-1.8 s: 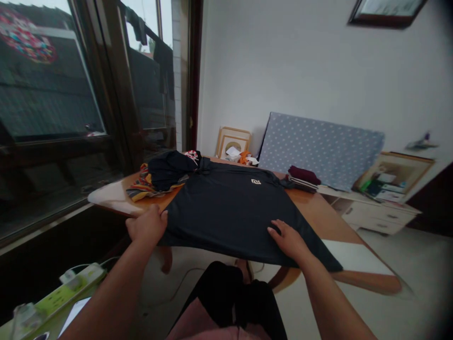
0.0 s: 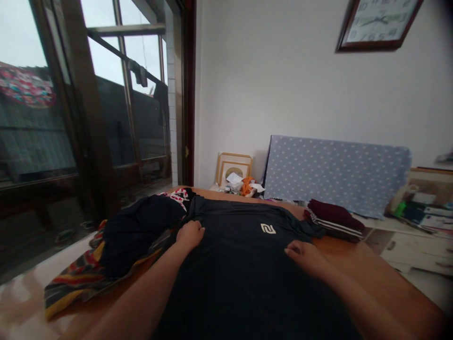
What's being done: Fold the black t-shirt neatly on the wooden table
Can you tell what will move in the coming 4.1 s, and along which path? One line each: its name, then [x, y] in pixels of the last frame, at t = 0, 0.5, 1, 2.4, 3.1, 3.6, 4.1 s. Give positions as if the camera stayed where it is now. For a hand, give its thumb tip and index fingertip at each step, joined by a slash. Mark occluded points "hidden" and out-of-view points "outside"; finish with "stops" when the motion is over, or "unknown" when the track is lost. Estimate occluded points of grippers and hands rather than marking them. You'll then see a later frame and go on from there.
black t-shirt with white logo: [244, 269] [248, 277] [253, 295] outside outside [267, 324] [270, 314]
left hand: [204, 229]/[200, 232] [207, 231]/[203, 230] [173, 251]/[164, 250] outside [226, 254]/[224, 257] [274, 241]/[266, 242] [284, 245]/[280, 239]
right hand: [288, 251]/[289, 255] [300, 246]/[302, 252] [350, 301]/[364, 314] unknown

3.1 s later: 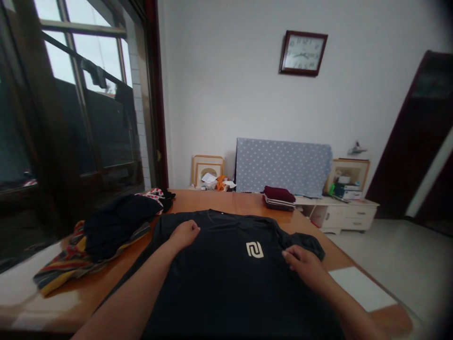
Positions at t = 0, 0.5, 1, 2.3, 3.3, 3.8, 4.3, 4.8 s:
black t-shirt with white logo: [223, 288] [230, 272] [233, 266] [235, 257] [239, 263] [247, 269] [252, 268] [254, 265]
left hand: [198, 229]/[196, 232] [234, 217]/[230, 219] [243, 220]/[241, 216] [243, 207]/[242, 207] [274, 224]/[273, 221] [291, 237]/[283, 228] [294, 241]/[283, 228] [294, 243]/[283, 228]
right hand: [286, 253]/[287, 260] [314, 234]/[317, 240] [310, 234]/[310, 238] [318, 224]/[321, 227] [329, 231]/[331, 228] [327, 230]/[327, 236] [324, 263]/[328, 264] [335, 262]/[335, 263]

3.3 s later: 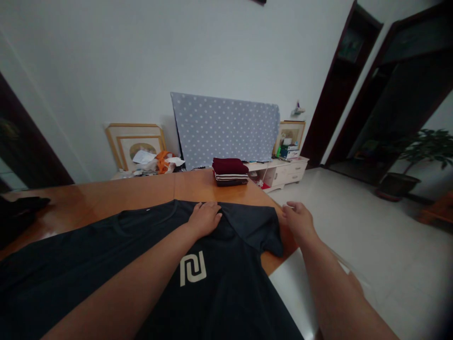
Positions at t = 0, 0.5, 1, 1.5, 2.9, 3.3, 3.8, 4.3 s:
black t-shirt with white logo: [170, 297] [178, 310] [187, 306] [188, 305] [158, 293] [143, 299] outside [135, 323]
left hand: [222, 215]/[222, 209] [242, 232]/[234, 217] [246, 238]/[233, 217] [247, 240]/[233, 217] [242, 231]/[229, 214] [242, 231]/[229, 213] [186, 213]/[186, 211] [118, 220]/[113, 221]
right hand: [284, 207]/[285, 202] [283, 210]/[283, 216] [282, 255]/[286, 255] [293, 250]/[293, 251] [265, 204]/[264, 199] [247, 223]/[252, 211] [249, 224]/[252, 213] [251, 229]/[251, 219]

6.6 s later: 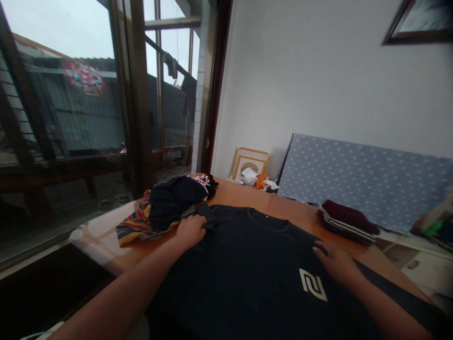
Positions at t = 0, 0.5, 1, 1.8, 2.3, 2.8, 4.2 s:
black t-shirt with white logo: [251, 288] [247, 282] [243, 276] [239, 267] [242, 272] [243, 269] [242, 264]
right hand: [318, 249]/[315, 239] [275, 234]/[275, 230] [250, 224]/[251, 219] [242, 217]/[248, 212] unknown

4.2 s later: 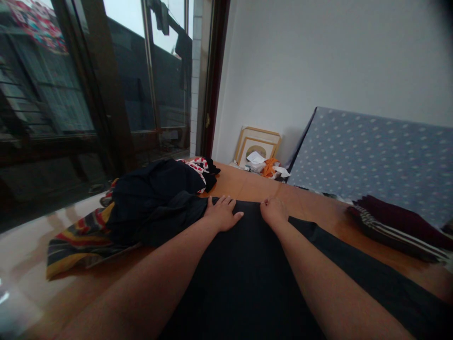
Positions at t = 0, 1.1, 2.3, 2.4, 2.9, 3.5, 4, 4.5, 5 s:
black t-shirt with white logo: [251, 288] [256, 316] [253, 332] [254, 337] outside [258, 338] [261, 337] outside outside
left hand: [244, 213]/[238, 203] [196, 180]/[195, 178] [171, 201]/[171, 190] [188, 203]/[189, 188] [190, 218]/[195, 218] [205, 250]/[205, 240] [207, 252]/[206, 240] [195, 233]/[202, 231] [190, 238]/[197, 234]
right hand: [264, 203]/[264, 204] [250, 217]/[255, 209] [190, 247]/[201, 226] [209, 227]/[210, 220] [218, 228]/[229, 217] [232, 229]/[238, 227] [251, 229]/[250, 235] [232, 244]/[242, 226] [245, 257]/[254, 240]

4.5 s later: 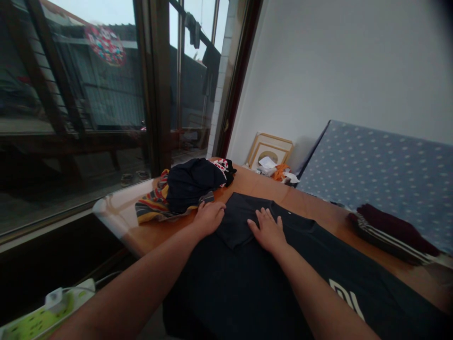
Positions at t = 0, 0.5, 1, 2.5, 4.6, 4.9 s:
black t-shirt with white logo: [262, 283] [266, 290] [269, 302] [270, 290] hidden [293, 271]
left hand: [223, 210]/[227, 210] [219, 214]/[223, 213] [212, 231]/[215, 226] [234, 215]/[235, 212] [407, 307]/[397, 300] [419, 311]/[406, 299]
right hand: [248, 221]/[255, 212] [257, 231]/[263, 223] unknown

